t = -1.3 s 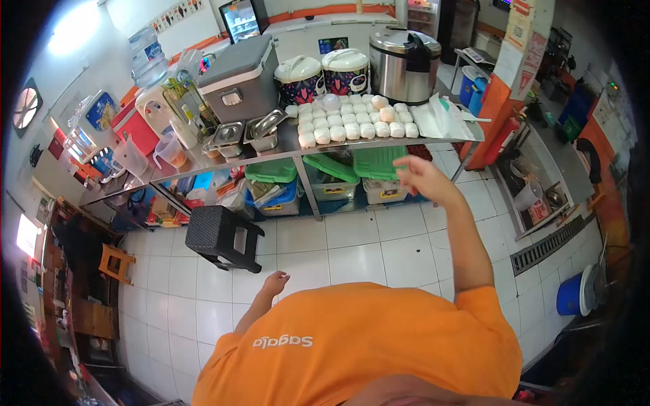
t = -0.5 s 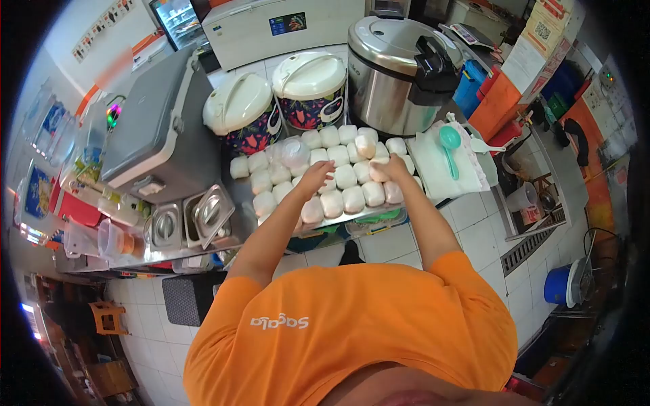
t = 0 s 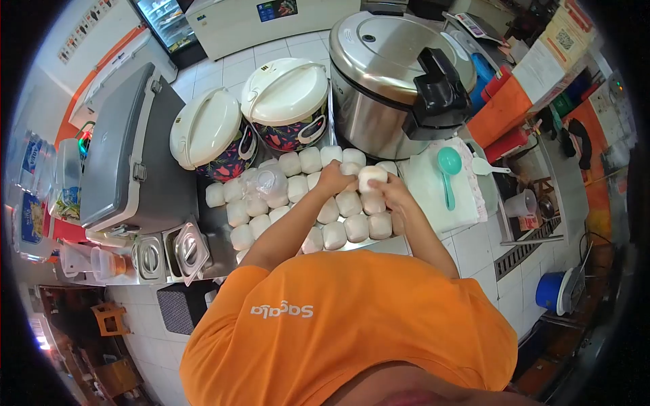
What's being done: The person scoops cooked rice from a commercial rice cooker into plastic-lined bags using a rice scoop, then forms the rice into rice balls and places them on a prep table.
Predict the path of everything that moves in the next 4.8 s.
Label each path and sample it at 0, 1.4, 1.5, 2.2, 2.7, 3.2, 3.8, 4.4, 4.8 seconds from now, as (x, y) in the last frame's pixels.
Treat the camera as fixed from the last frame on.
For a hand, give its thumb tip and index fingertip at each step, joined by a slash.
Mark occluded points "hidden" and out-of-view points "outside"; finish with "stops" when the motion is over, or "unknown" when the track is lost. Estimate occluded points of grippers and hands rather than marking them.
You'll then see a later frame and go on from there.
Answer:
wrapped rice ball: (372, 179) (136, 137) (110, 139) (124, 157) (127, 159) (127, 159) hidden hidden hidden
wrapped rice ball: (348, 172) (117, 161) (94, 165) (112, 154) (121, 140) (117, 150) hidden hidden hidden
grey cooler lid: (119, 148) (74, 151) (72, 158) (67, 165) (68, 155) (68, 152) (117, 141) (122, 138) (122, 138)
steel rice cooker lid: (399, 59) (399, 59) (399, 59) (399, 59) (399, 59) (399, 59) (399, 51) outside hidden
left hand: (355, 178)/(338, 166) (27, 186)/(24, 180) (20, 193)/(20, 189) unknown
right hand: (367, 184)/(371, 175) (116, 134)/(117, 136) (89, 142)/(98, 144) (107, 163)/(118, 161) (117, 144)/(124, 122) (106, 139)/(107, 128) (430, 40)/(434, 31) outside unknown

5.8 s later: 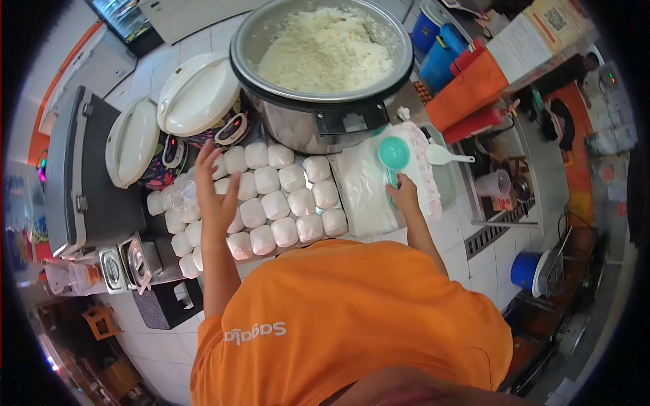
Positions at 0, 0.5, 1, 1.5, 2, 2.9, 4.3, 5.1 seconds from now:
teal rice scoop: (393, 155) (315, 23) (317, 80) (312, 76) (299, 43) (304, 84) (388, 176) (431, 143)
left hand: (235, 174)/(219, 151) (262, 141)/(222, 111) (318, 123)/(248, 98) (317, 119)/(246, 98) (295, 132)/(235, 110) (312, 139)/(251, 94) (387, 212)/(362, 183) (401, 233)/(402, 225)
right hand: (388, 184)/(397, 178) (354, 20)/(357, 17) (330, 74)/(333, 70) (333, 81)/(353, 80) (326, 43)/(328, 43) (324, 83)/(341, 80) (416, 184)/(413, 172) (440, 180)/(442, 161)

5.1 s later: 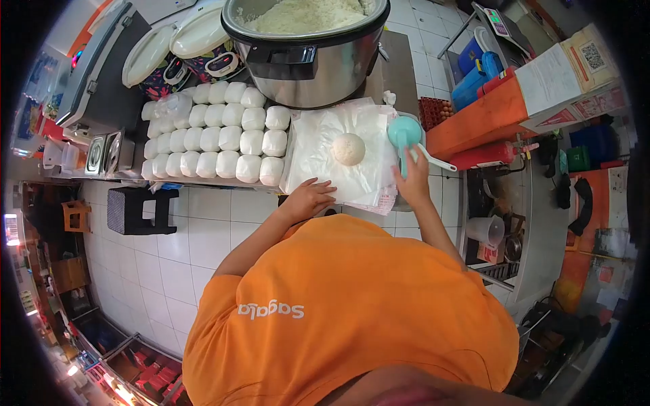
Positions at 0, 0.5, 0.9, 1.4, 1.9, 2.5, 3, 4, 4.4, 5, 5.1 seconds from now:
white rice ball: (348, 149) (348, 149) (332, 166) (335, 164) (336, 176) (337, 175) (338, 174) (226, 129) (145, 148) (140, 126) (141, 128)
thin white wrapping sheet: (340, 157) (333, 150) (336, 154) (339, 156) (334, 169) (335, 173) (336, 172) hidden hidden hidden hidden
left hand: (329, 207)/(333, 200) (297, 168)/(297, 170) (304, 158)/(298, 158) (336, 195)/(345, 172) (314, 159)/(324, 155) (319, 185)/(318, 174) (320, 174)/(318, 172) (243, 145)/(234, 130) (160, 153)/(149, 116) (139, 127)/(142, 131) (140, 127)/(146, 129)
right hand: (396, 169)/(404, 149) (369, 164)/(367, 162) (361, 163)/(367, 163) (356, 152)/(355, 134) (358, 178)/(355, 169) (354, 182)/(353, 174) (355, 173)/(358, 170) (229, 134)/(243, 127) (149, 152)/(161, 144) (196, 117)/(207, 113) (241, 115)/(251, 112)

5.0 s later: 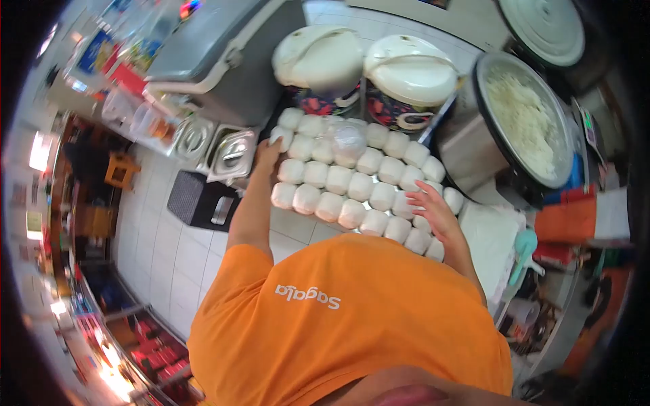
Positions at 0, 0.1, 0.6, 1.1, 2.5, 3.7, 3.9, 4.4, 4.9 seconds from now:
teal rice scoop: (525, 244) (525, 244) (524, 239) (582, 183) (494, 116) (537, 147) (561, 173) (487, 247) (513, 245)
white rice ball: hidden hidden hidden hidden hidden (533, 146) (558, 174) (517, 220) (487, 246)
left hand: (279, 137)/(277, 141) (283, 139)/(287, 142) (338, 162)/(317, 148) (403, 176)/(392, 158) (521, 181)/(485, 119) (519, 181)/(486, 118) (513, 196)/(479, 136) (468, 281)/(466, 254) (466, 288)/(467, 258)
right hand: (420, 194)/(415, 183) (465, 215)/(460, 205) (526, 265)/(538, 252) (580, 204)/(582, 193) (517, 123)/(517, 125) (555, 166)/(562, 174) (570, 206)/(576, 214) (501, 263)/(503, 256) (516, 265)/(523, 254)

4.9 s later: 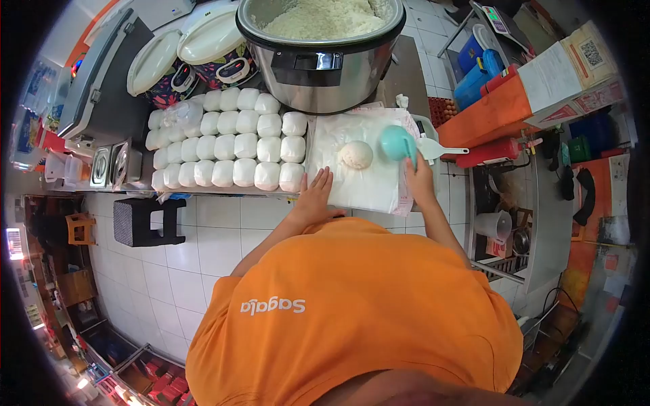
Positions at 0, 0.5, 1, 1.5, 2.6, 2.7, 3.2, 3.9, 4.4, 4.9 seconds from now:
teal rice scoop: (397, 143) (413, 151) stops
white rice ball: (355, 155) (355, 155) (355, 155) (355, 155) (352, 161) (352, 161) (351, 173) (352, 167) (354, 172) (347, 162)
thin white wrapping sheet: (355, 164) (353, 161) (354, 154) (354, 145) (353, 152) (352, 154) (350, 174) (351, 167) (352, 171) hidden
left hand: (342, 206)/(327, 173) (327, 207)/(327, 181) (325, 170)/(325, 170) (328, 141)/(326, 143) (339, 144)/(346, 134) (339, 145)/(344, 137) (327, 179)/(331, 178) (337, 169)/(334, 162) (341, 166)/(349, 152) (340, 178)/(338, 170)
right hand: (403, 162)/(411, 147) (371, 194)/(372, 191) (378, 184)/(379, 182) (384, 148)/(387, 158) (373, 149)/(377, 145) (371, 153)/(376, 149) (375, 186)/(373, 181) (369, 174)/(373, 168) (368, 174)/(372, 172) (338, 163)/(351, 154)

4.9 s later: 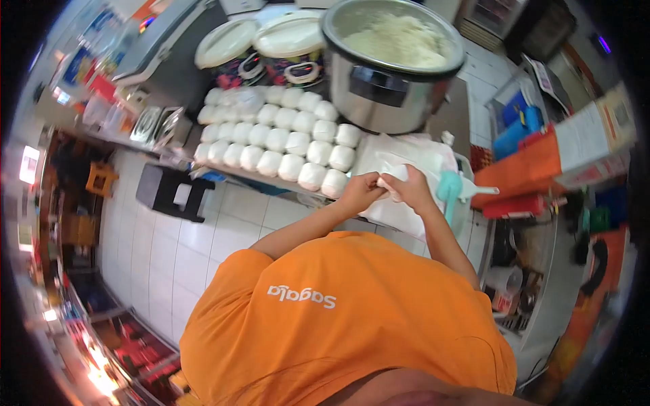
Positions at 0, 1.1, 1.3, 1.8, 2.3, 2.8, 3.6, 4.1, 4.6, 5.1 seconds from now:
teal rice scoop: (449, 187) (449, 187) (449, 186) (448, 183) (388, 18) (382, 52) (370, 49) (380, 50) (363, 66) (381, 33)
white rice ball: (392, 179) (193, 132) (194, 129) stops
left hand: (382, 192)/(382, 184) (196, 126)/(193, 132) (195, 123)/(196, 132) (201, 126)/(187, 130) (318, 55)/(301, 24) (365, 74)/(318, 40) stops
right hand: (385, 176)/(397, 172) (278, 121)/(284, 114) (402, 131)/(407, 128) (447, 200)/(460, 191) (406, 15)/(409, 14) (400, 50)/(400, 51) (389, 47)/(400, 51) (401, 53)/(408, 54) (378, 70)/(393, 74) (408, 45)/(418, 45)

